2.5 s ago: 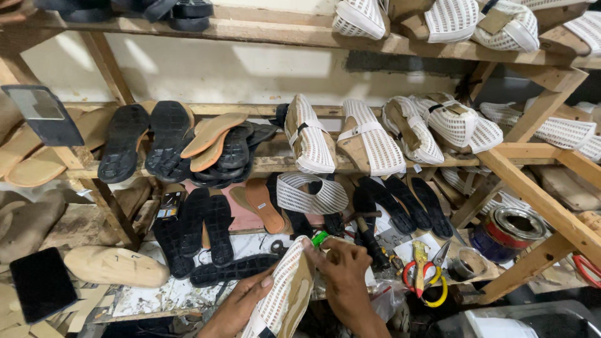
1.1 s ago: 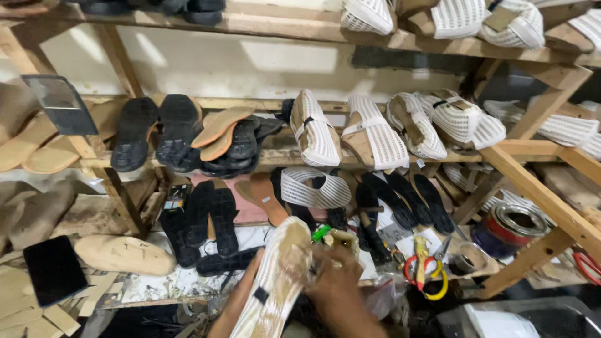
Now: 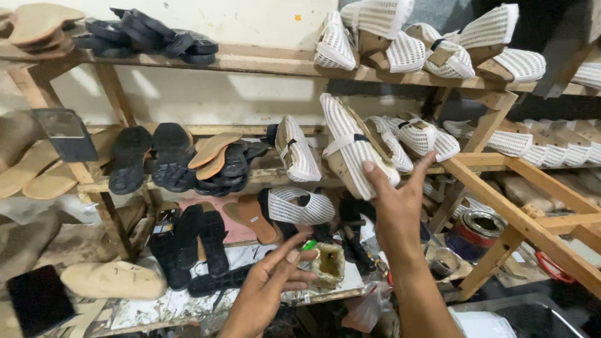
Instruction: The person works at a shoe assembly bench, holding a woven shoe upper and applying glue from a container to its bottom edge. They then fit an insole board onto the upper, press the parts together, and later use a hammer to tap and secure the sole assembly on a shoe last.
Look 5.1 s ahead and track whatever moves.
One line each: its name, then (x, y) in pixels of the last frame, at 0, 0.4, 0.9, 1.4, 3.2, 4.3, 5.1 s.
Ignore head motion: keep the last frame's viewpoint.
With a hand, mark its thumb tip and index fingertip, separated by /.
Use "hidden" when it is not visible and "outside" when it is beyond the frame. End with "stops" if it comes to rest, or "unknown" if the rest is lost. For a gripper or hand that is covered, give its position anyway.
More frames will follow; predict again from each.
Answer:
white woven shoe upper on a last: (357, 146) (320, 136) stops
left hand: (295, 251)/(306, 235) (266, 287)/(278, 278) (245, 320)/(258, 305) outside/(228, 322) (229, 280)/(248, 267) (215, 284)/(236, 263) (227, 247)/(235, 239)
right hand: (369, 167)/(429, 153) (313, 138)/(365, 98) (329, 207)/(358, 181) (297, 323)/(303, 302) unknown

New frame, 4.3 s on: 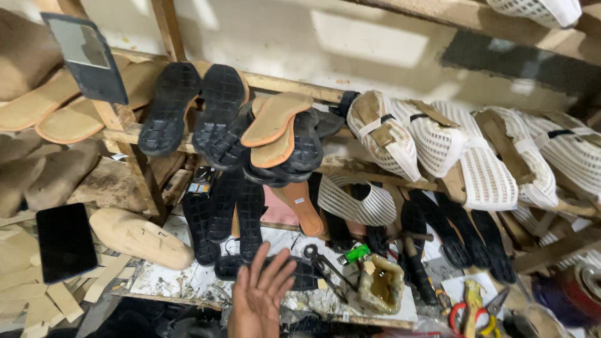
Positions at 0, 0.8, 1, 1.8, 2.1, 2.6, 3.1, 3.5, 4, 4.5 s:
left hand: (243, 266)/(268, 245) (262, 229)/(272, 216) (274, 227)/(283, 223) (262, 224)/(258, 196) (275, 243)/(292, 227) (268, 241)/(282, 230) (259, 224)/(280, 211) (265, 249)/(290, 233) (268, 231)/(276, 206) (230, 220)/(243, 198)
right hand: (322, 298)/(310, 297) (293, 237)/(275, 223) (299, 232)/(281, 222) (280, 246)/(269, 222) (302, 225)/(289, 216) (296, 237)/(289, 223) (287, 245)/(290, 212) (292, 212)/(301, 197) (296, 244)/(287, 219) (255, 271)/(262, 229)

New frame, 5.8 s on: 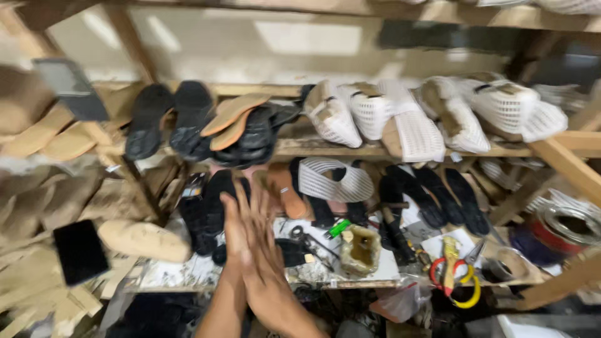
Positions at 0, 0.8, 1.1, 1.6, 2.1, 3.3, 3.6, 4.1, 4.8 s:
left hand: (226, 201)/(246, 180) (293, 249)/(310, 232) (252, 225)/(272, 199) (260, 233)/(278, 213) (265, 225)/(284, 216) (224, 213)/(216, 203) (235, 223)/(245, 223) (237, 224)/(242, 221) (265, 264)/(279, 254)
right hand: (250, 244)/(249, 212) (313, 187)/(306, 180) (298, 246)/(288, 219) (281, 215)/(278, 205) (283, 214)/(277, 198) (248, 278)/(250, 249) (248, 291)/(253, 260) (267, 278)/(261, 252) (288, 221)/(280, 222)

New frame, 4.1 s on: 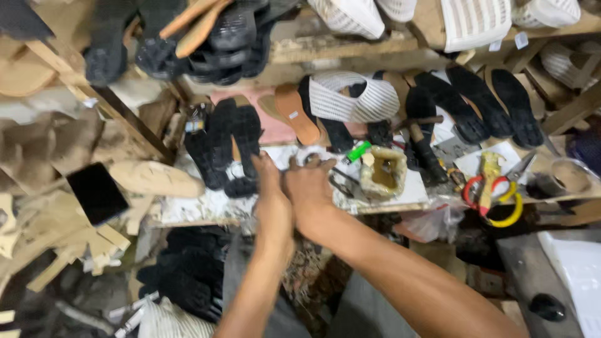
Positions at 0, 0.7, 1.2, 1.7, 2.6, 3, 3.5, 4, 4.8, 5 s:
left hand: (246, 156)/(254, 152) (280, 195)/(296, 184) (256, 186)/(278, 158) (231, 157)/(233, 143) (228, 170)/(252, 142) (260, 207)/(290, 188) (288, 208)/(313, 194) (266, 196)/(277, 174) (278, 177)/(291, 162) (173, 158)/(164, 147)
right hand: (285, 208)/(277, 183) (300, 149)/(294, 151) (277, 152)/(276, 129) (278, 216)/(262, 185) (281, 233)/(270, 192) (279, 145)/(290, 112) (294, 155)/(305, 121) (249, 206)/(267, 152) (276, 125)/(289, 101) (252, 159)/(254, 134)

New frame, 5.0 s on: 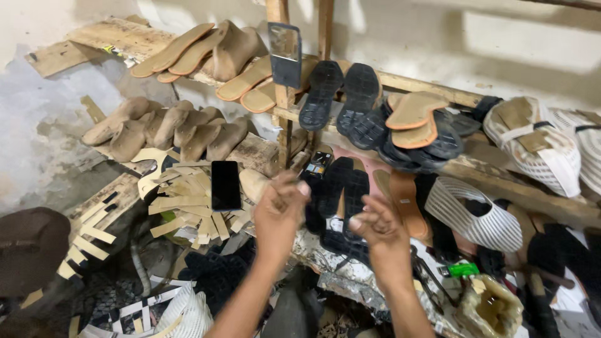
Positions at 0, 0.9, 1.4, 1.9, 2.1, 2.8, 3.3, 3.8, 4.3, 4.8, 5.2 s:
wooden shoe last: (235, 50) (202, 53) (285, 213) (334, 269) (298, 260) (322, 234) (346, 226) (348, 219) (341, 219) (343, 227) (345, 227)
tan insole with orange edge: (244, 79) (244, 79) (244, 79) (244, 79) (244, 79) (244, 79) (244, 79) (236, 62) (243, 69) stops
left hand: (301, 190)/(296, 178) (204, 104)/(183, 82) (284, 270)/(277, 252) (287, 245)/(310, 260) (284, 233)/(318, 236) (315, 199)/(324, 195) (236, 110)/(226, 112) (219, 119)/(211, 112) outside outside (249, 56)/(225, 17)
right hand: (354, 221)/(363, 200) (294, 196)/(293, 182) (283, 239)/(315, 197) (329, 282)/(356, 253) (325, 266)/(341, 245) (393, 265)/(407, 252) (345, 249)/(354, 234) (339, 230)/(343, 219) (344, 225)/(332, 225) (338, 227)/(332, 224) (339, 237)/(336, 228)

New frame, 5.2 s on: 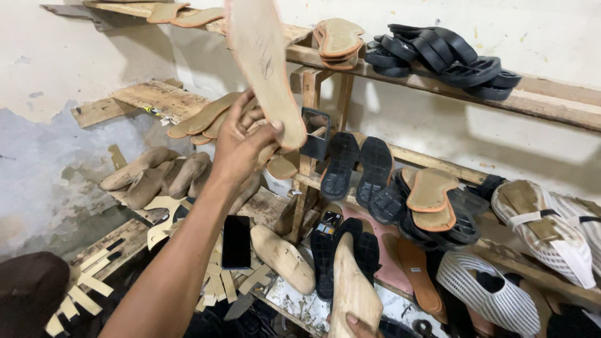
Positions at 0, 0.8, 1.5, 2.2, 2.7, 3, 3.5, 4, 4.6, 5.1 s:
wooden shoe last: (353, 293) (369, 305) (363, 309) (356, 315) (357, 313) (369, 311) (359, 320) (359, 332) (371, 337) (397, 323)
single orange insole with tan backing: (263, 66) (293, 103) (286, 31) (286, 31) (286, 31) (286, 31) hidden hidden hidden hidden
stack of orange and tan insoles: (339, 41) (339, 41) (339, 41) (333, 30) (303, 30) (369, 68) hidden hidden hidden (326, 46)
pair of orange and tan insoles: (431, 198) (431, 198) (431, 198) (431, 198) (431, 198) (431, 198) (431, 198) (431, 198) (418, 162) (405, 182)
left hand: (277, 128)/(259, 94) (251, 133)/(359, 146) outside/(256, 2) (326, 45)/(336, 20) (253, 44)/(245, 20) (270, 101)/(266, 63) unknown
right hand: (347, 304)/(342, 292) (361, 309)/(349, 304) (357, 306)/(343, 304) (352, 307)/(337, 307) (356, 309)/(340, 310) (367, 310)/(349, 310) (363, 316)/(343, 317) (365, 333)/(349, 328) (378, 337)/(360, 329) (406, 321)/(384, 311)

